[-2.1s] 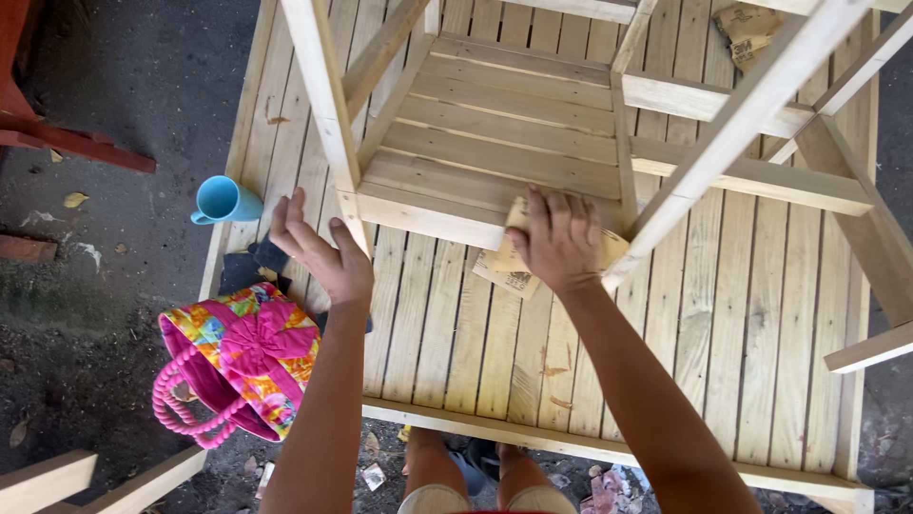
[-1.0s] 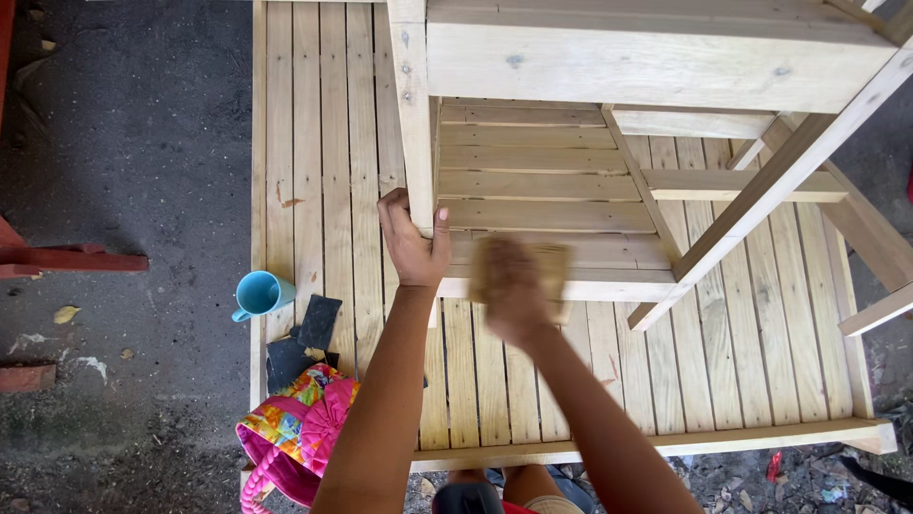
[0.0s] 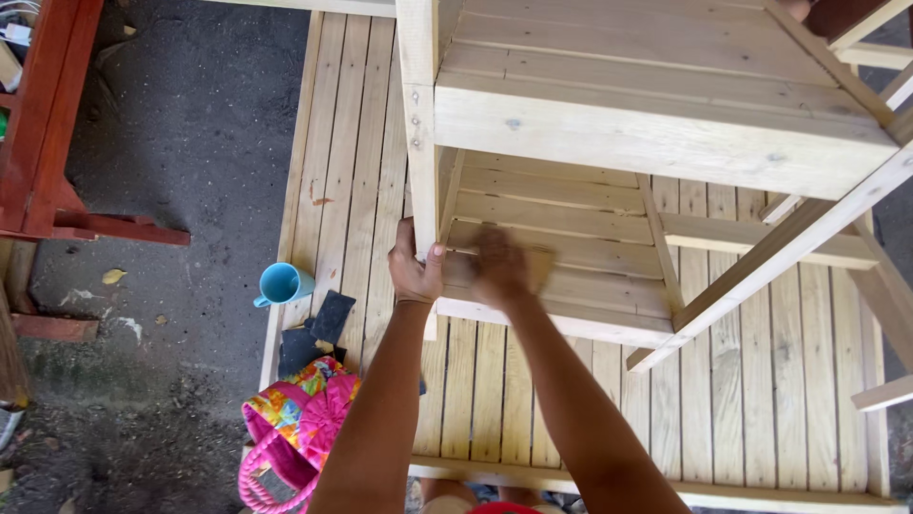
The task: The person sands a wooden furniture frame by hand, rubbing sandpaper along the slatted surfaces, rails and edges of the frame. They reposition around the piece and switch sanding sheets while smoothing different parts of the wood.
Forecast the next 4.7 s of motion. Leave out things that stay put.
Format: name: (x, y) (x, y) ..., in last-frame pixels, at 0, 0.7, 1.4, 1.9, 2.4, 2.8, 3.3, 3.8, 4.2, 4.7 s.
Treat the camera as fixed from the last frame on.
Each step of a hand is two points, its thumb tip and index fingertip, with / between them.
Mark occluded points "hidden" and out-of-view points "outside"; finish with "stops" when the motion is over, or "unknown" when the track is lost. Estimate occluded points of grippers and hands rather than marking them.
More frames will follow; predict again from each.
tan sandpaper sheet with dark grit side: (514, 267) (579, 309) (627, 328) (596, 313) (557, 303) (599, 308) (544, 294) (491, 298) (617, 336) (507, 315)
left hand: (443, 244)/(424, 221) (449, 251)/(432, 238) (453, 238)/(436, 226) (458, 234)/(438, 220) (464, 237)/(444, 214) (468, 238)/(445, 214) (471, 240)/(448, 217) (445, 226)/(426, 209) (422, 243)/(371, 235) (596, 315)/(608, 284)
right hand: (481, 268)/(491, 243) (518, 291)/(531, 261) (585, 292)/(605, 267) (605, 272)/(583, 249) (556, 279)/(552, 258) (577, 265)/(558, 242) (530, 270)/(547, 245) (484, 294)/(484, 265) (608, 355)/(593, 320) (530, 334)/(504, 318)

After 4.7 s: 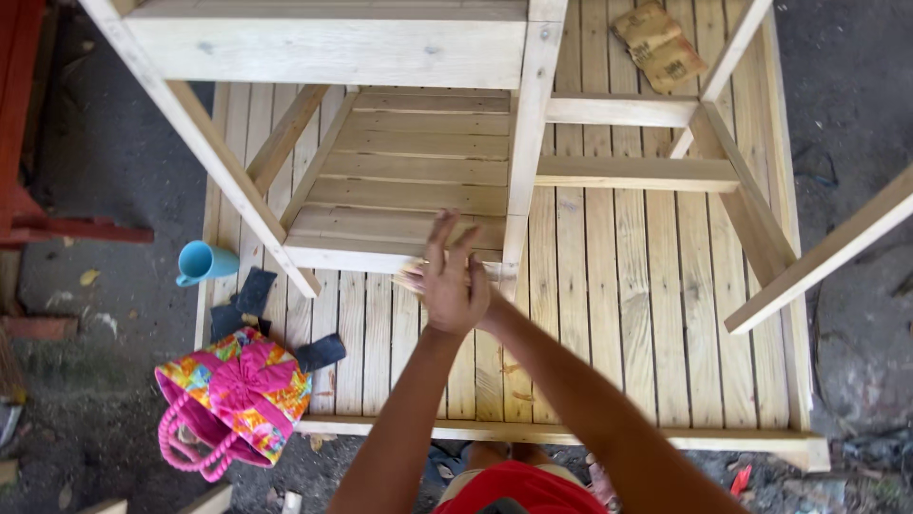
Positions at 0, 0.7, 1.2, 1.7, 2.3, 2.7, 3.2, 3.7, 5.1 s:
tan sandpaper sheet with dark grit side: (414, 274) (659, 196) (676, 193) (639, 203) (514, 150) (497, 138) (497, 134) (514, 157) (493, 141)
left hand: (472, 260)/(474, 228) (544, 268)/(558, 238) (543, 188)/(532, 174) (517, 185)/(494, 151) (529, 178)/(517, 163) (528, 173)/(513, 152) (527, 175)/(513, 151) (523, 177)/(508, 153) (526, 181)/(512, 163)
right hand: (438, 292)/(411, 277) (603, 182)/(609, 160) (629, 195)/(637, 179) (612, 212)/(610, 187) (493, 167)/(486, 141) (492, 162)/(496, 141) (492, 156)/(496, 161) (486, 167)/(477, 143) (503, 162)/(492, 149)

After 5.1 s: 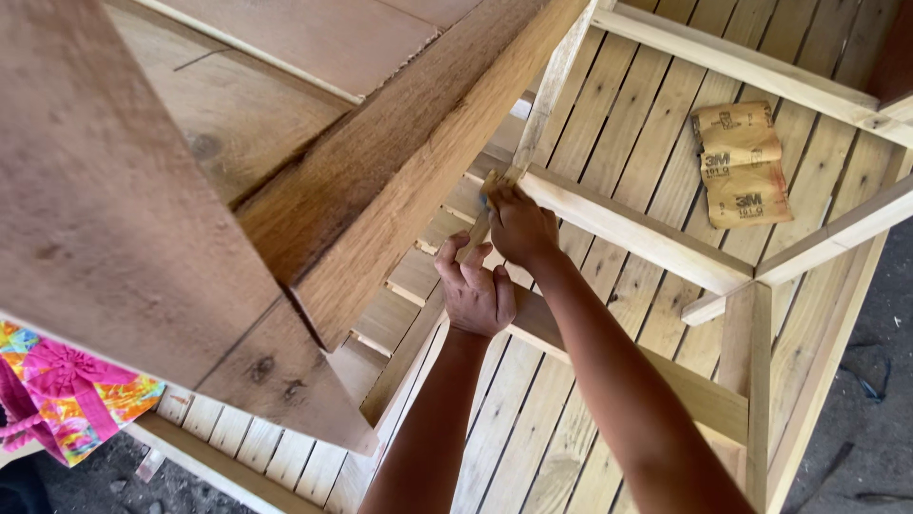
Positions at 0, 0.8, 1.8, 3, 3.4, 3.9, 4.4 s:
tan sandpaper sheet with dark grit side: (495, 191) (489, 221) (499, 236) (511, 229) (505, 220) stops
left hand: (498, 268)/(486, 243) (498, 268)/(473, 245) (497, 266)/(475, 230) (496, 268)/(493, 217) stops
right hand: (495, 222)/(491, 199) (468, 253)/(463, 228) (477, 257)/(468, 240) (530, 206)/(521, 197) (505, 195)/(508, 202) (502, 195)/(496, 207) (510, 197)/(511, 211)

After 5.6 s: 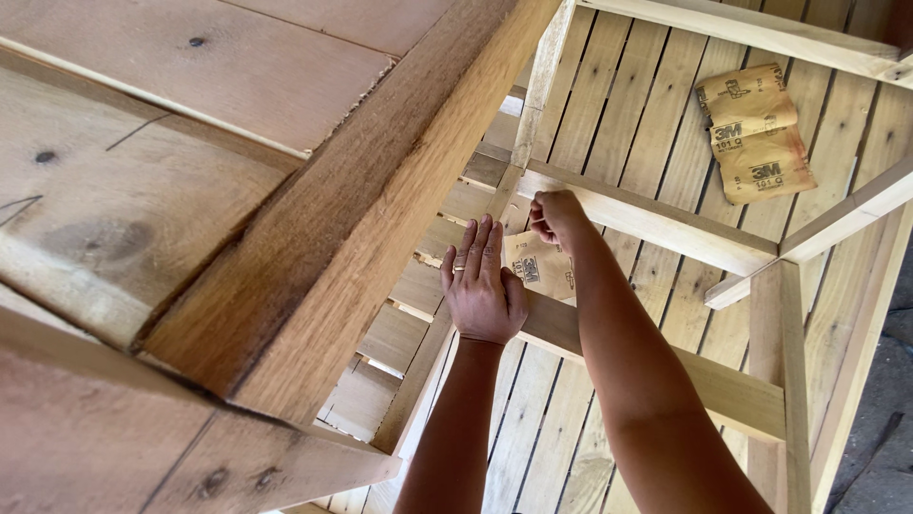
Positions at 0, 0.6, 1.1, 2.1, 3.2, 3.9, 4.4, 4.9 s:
tan sandpaper sheet with dark grit side: (539, 266) (534, 273) (534, 251) (486, 287) (549, 231) (524, 225) stops
left hand: (503, 269)/(492, 221) (500, 278)/(495, 235) (498, 274)/(469, 214) (476, 336)/(480, 324) (479, 290)/(460, 262) (444, 238)/(428, 225) (461, 252)/(434, 235) (468, 242)/(431, 218)
right hand: (528, 199)/(524, 207) (534, 259)/(521, 251) (552, 237)/(547, 229) (460, 325)/(497, 257) (546, 265)/(552, 249) (514, 254)/(524, 256) (515, 254)/(524, 262) (516, 256)/(526, 268)

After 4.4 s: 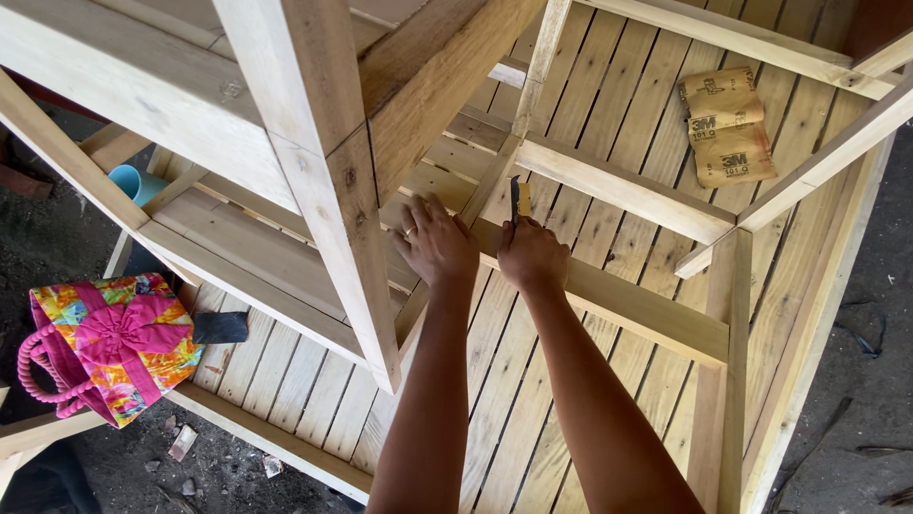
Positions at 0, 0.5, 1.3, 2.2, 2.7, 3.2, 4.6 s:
tan sandpaper sheet with dark grit side: (521, 200) (521, 201) (521, 205) (503, 206) (500, 209) (505, 195) (515, 164)
left hand: (460, 219)/(437, 203) (467, 211)/(434, 187) (478, 199)/(476, 170) (453, 251)/(426, 209) (452, 236)/(427, 209) (460, 221)/(429, 216) (470, 226)/(454, 230)
right hand: (509, 224)/(516, 234) (510, 225)/(518, 239) (510, 229)/(517, 224) (502, 243)/(493, 216) (477, 233)/(473, 208) (485, 221)/(485, 197) (497, 208)/(496, 190)

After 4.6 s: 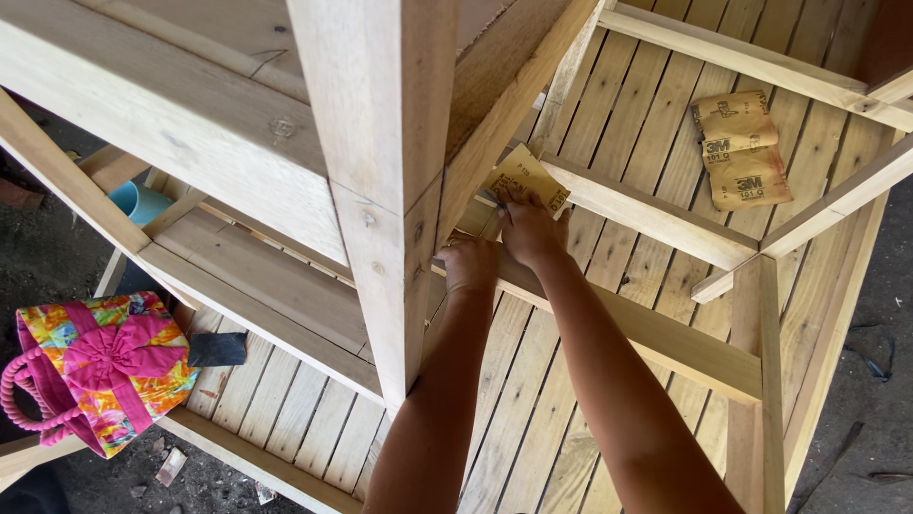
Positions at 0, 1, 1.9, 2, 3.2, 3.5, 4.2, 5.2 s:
tan sandpaper sheet with dark grit side: (525, 183) (524, 180) (495, 218) (486, 246) (467, 273) (472, 269) (469, 280) (547, 256)
left hand: (477, 244)/(461, 248) (471, 251)/(448, 240) (486, 350)/(482, 340) (429, 358)/(403, 363) (372, 300)/(333, 323) (373, 299)/(337, 321) (372, 295)/(334, 320) (503, 370)/(487, 359)
right hand: (507, 227)/(505, 208) (505, 198)/(510, 203) (477, 266)/(478, 243) (465, 278)/(466, 250) (438, 326)/(430, 301) (441, 330)/(438, 312) (443, 318)/(443, 286) (519, 284)/(521, 258)

